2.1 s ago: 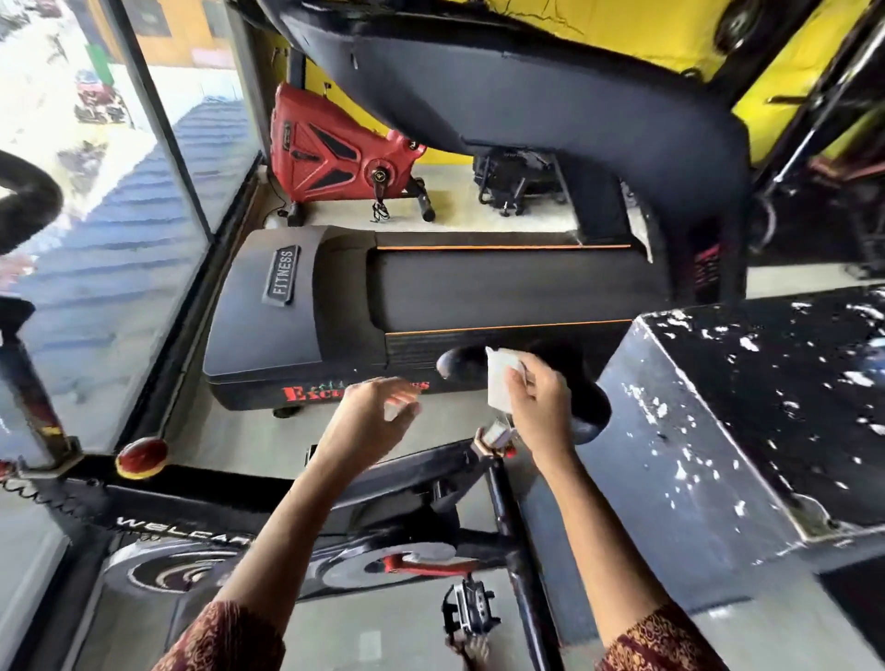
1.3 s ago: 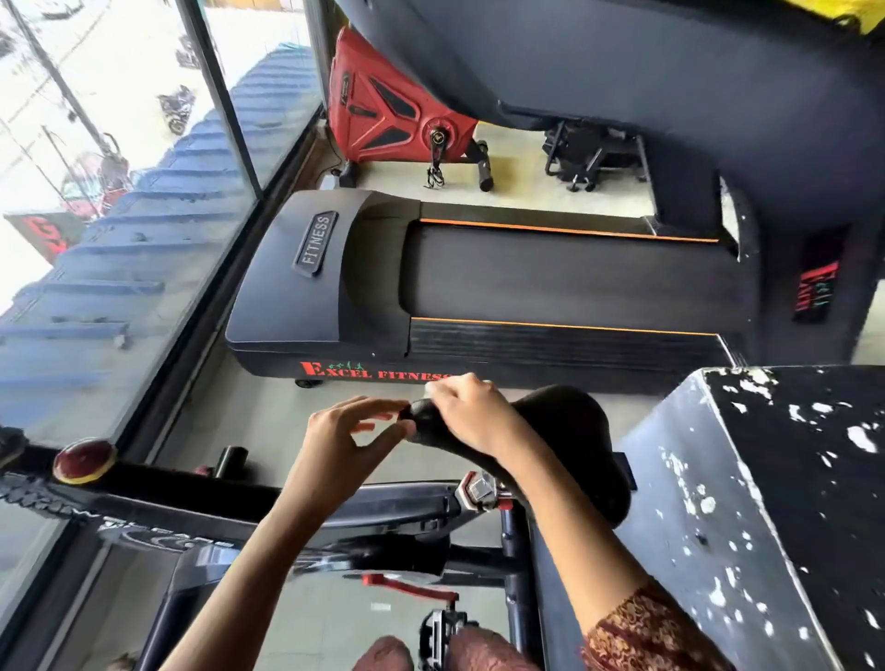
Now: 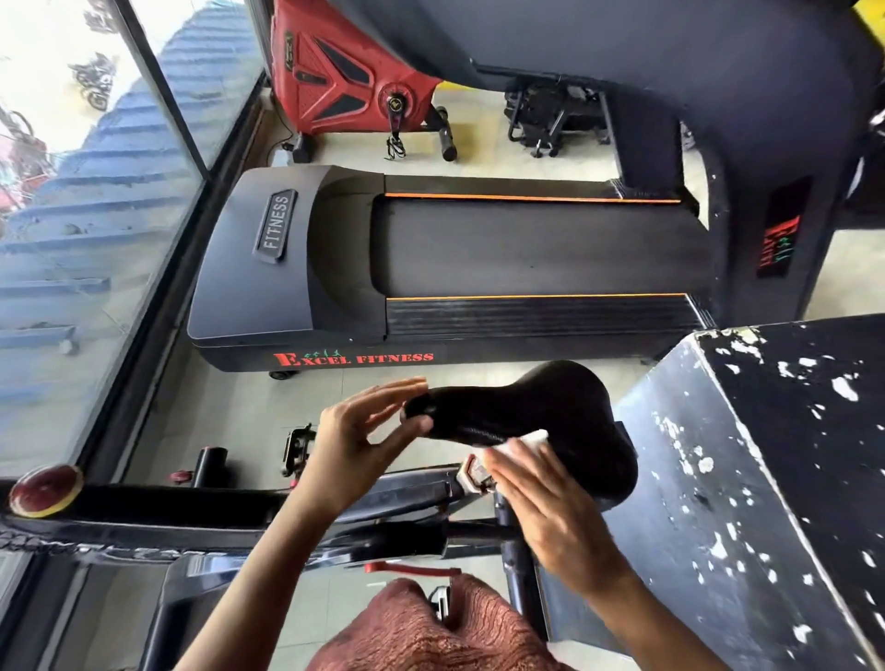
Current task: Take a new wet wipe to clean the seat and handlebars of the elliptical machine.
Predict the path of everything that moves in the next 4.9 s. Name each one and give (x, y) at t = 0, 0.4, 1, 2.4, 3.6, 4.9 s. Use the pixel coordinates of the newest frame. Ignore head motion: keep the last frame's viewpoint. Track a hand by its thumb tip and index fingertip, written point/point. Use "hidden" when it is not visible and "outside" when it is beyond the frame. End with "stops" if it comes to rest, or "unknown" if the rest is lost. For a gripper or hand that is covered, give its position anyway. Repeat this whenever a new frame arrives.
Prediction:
folded white wet wipe: (523, 444) (487, 430) (554, 468) (628, 479) (604, 432) (592, 498)
left hand: (433, 417)/(433, 392) (436, 429)/(432, 385) (467, 429)/(477, 411) (524, 444)/(518, 420) (552, 433)/(536, 409) (448, 440)/(455, 411)
right hand: (524, 483)/(490, 448) (499, 459)/(476, 422) (549, 495)/(538, 461) (626, 503)/(633, 461) (604, 451)/(604, 417) (598, 520)/(571, 488)

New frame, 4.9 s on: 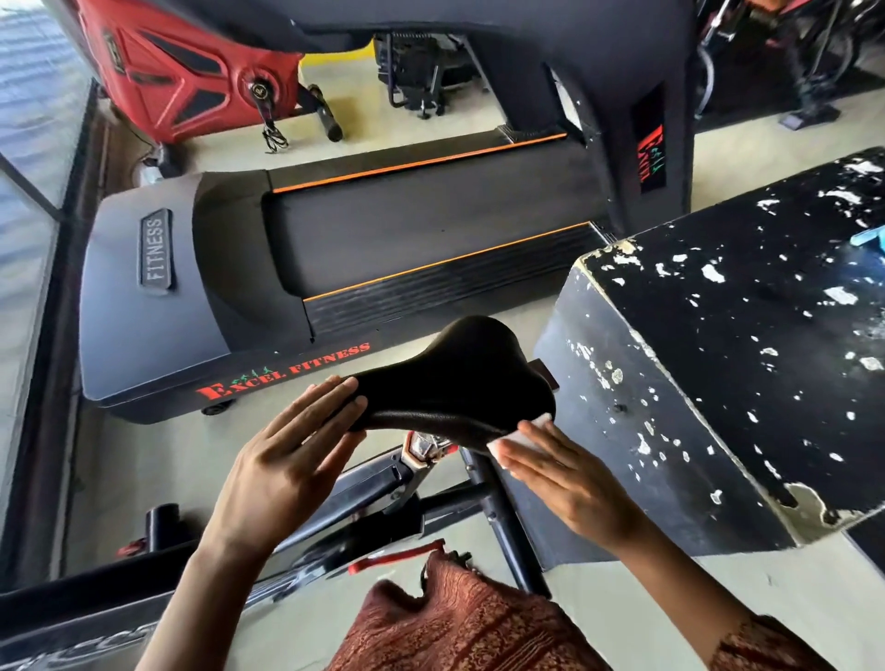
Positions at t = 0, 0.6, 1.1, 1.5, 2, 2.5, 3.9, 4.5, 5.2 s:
folded white wet wipe: (517, 439) (425, 381) (320, 379) (327, 377) (434, 333) (502, 309) (454, 353) (476, 351) hidden
left hand: (356, 430)/(355, 399) (338, 428)/(329, 399) (332, 416)/(326, 390) (335, 401)/(328, 382) (406, 364)/(390, 377) (469, 351)/(444, 345) (454, 369)/(423, 362) (445, 370)/(419, 364) (404, 386)/(371, 372)
right hand: (526, 458)/(496, 436) (413, 400)/(417, 359) (324, 385)/(323, 380) (330, 367)/(327, 391) (433, 336)/(422, 349) (503, 308)/(479, 326) (463, 369)/(445, 349) (491, 370)/(467, 344) (399, 335)/(414, 357)

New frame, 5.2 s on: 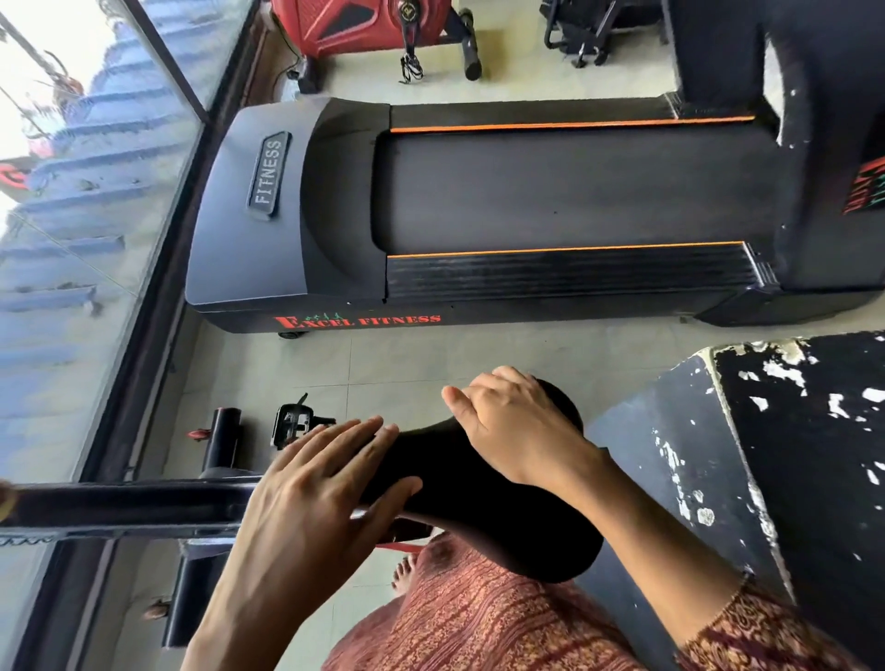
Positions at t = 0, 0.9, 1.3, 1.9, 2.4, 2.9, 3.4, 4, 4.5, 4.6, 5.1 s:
folded white wet wipe: hidden (434, 419) (298, 471) (330, 459) (426, 426) (563, 391) (586, 455) (514, 447) (461, 421) (477, 451) (457, 481)
left hand: (411, 480)/(387, 434) (345, 504)/(338, 466) (318, 512)/(299, 473) (328, 498)/(311, 459) (393, 455)/(388, 442) (537, 468)/(515, 428) (540, 480)/(519, 432) (481, 480)/(461, 438) (446, 481)/(431, 440) (439, 482)/(423, 441) (415, 498)/(410, 452)
right hand: (434, 394)/(451, 411) (436, 415)/(427, 419) (305, 487)/(286, 450) (346, 496)/(328, 440) (437, 431)/(427, 424) (564, 406)/(554, 383) (580, 489)/(577, 448) (521, 491)/(509, 439) (462, 455)/(453, 422) (495, 481)/(481, 436) (459, 535)/(449, 471)

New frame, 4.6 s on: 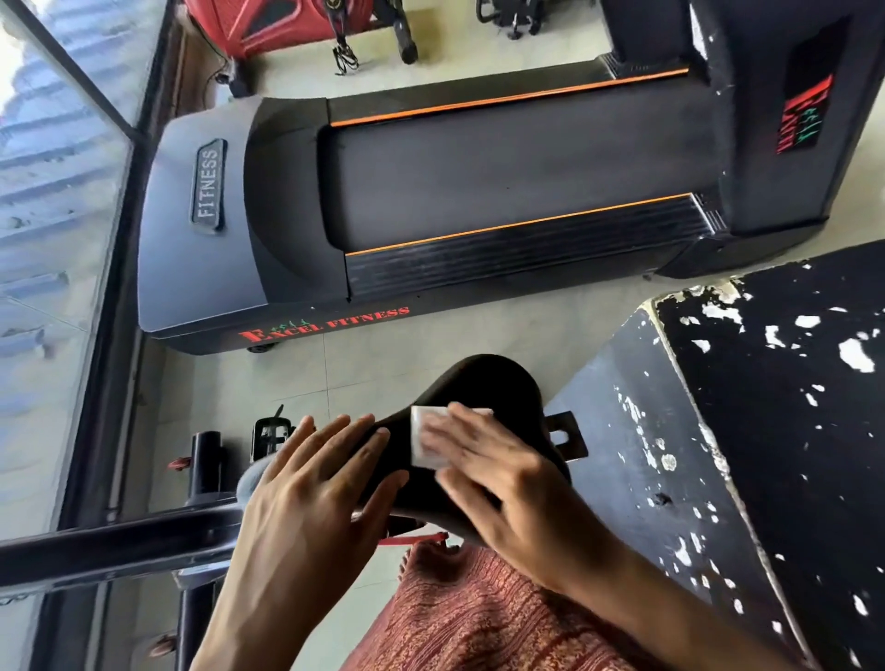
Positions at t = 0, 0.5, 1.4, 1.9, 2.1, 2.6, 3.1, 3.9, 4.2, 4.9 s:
folded white wet wipe: (433, 434) (415, 468) (413, 502) (544, 496) (553, 467) (542, 426) (493, 397) (517, 435) (446, 419) (490, 392)
left hand: (395, 472)/(378, 434) (371, 492)/(365, 447) (350, 504)/(354, 453) (402, 501)/(399, 452) (434, 503)/(428, 447) (438, 505)/(432, 448) (420, 493)/(410, 445) (405, 484)/(394, 443) (412, 476)/(400, 438) (432, 449)/(414, 420)
right hand: (453, 461)/(436, 419) (424, 521)/(407, 459) (441, 535)/(412, 502) (541, 538)/(547, 483) (552, 497)/(558, 453) (542, 446)/(538, 418) (488, 430)/(493, 386) (520, 472)/(512, 416) (463, 459)/(450, 411) (488, 431)/(484, 381)

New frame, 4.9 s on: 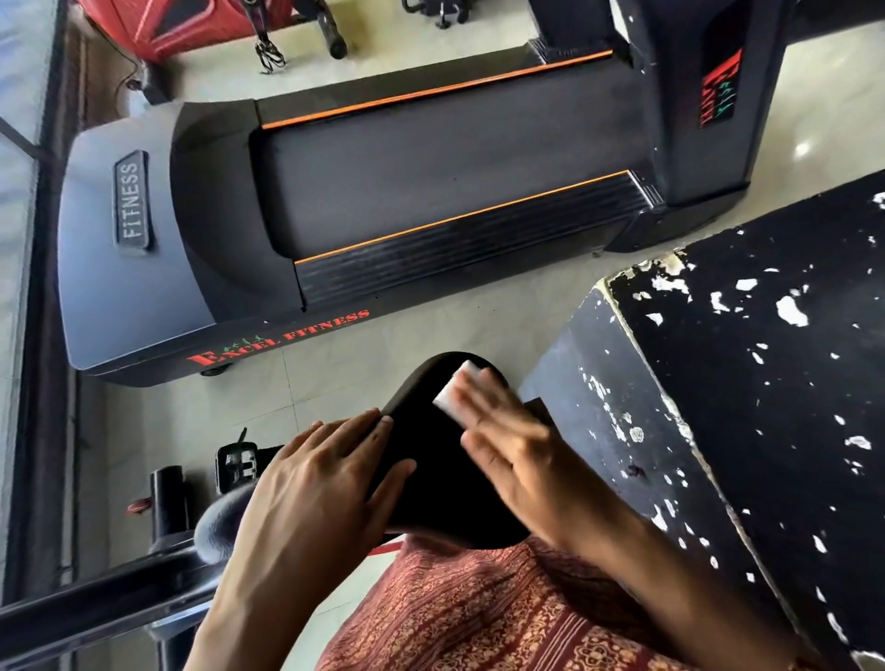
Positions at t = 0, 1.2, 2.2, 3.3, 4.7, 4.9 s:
folded white wet wipe: (459, 392) (441, 394) (382, 407) (394, 509) (478, 389) (448, 466)
left hand: (406, 460)/(385, 431) (340, 479)/(325, 451) (267, 555)/(242, 487) (268, 549)/(258, 494) (336, 504)/(335, 471) (339, 501)/(338, 474)
right hand: (461, 432)/(451, 380) (449, 438)/(428, 385) (389, 421)/(377, 404) (436, 552)/(386, 518) (476, 427)/(479, 391) (437, 516)/(435, 472)

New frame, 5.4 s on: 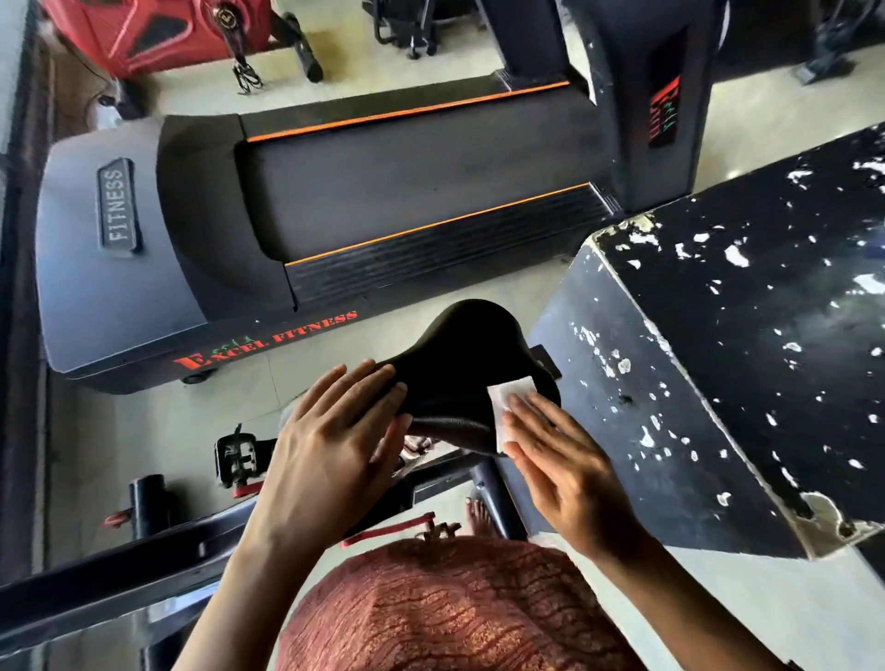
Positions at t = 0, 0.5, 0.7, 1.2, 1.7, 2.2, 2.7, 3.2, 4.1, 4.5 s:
folded white wet wipe: (510, 408) (498, 347) (485, 405) outside hidden hidden hidden hidden hidden hidden
left hand: (398, 410)/(394, 384) (408, 415)/(396, 388) (422, 429)/(401, 402) outside unknown
right hand: (507, 438)/(502, 406) (504, 373)/(489, 356) (512, 409)/(494, 407) outside unknown

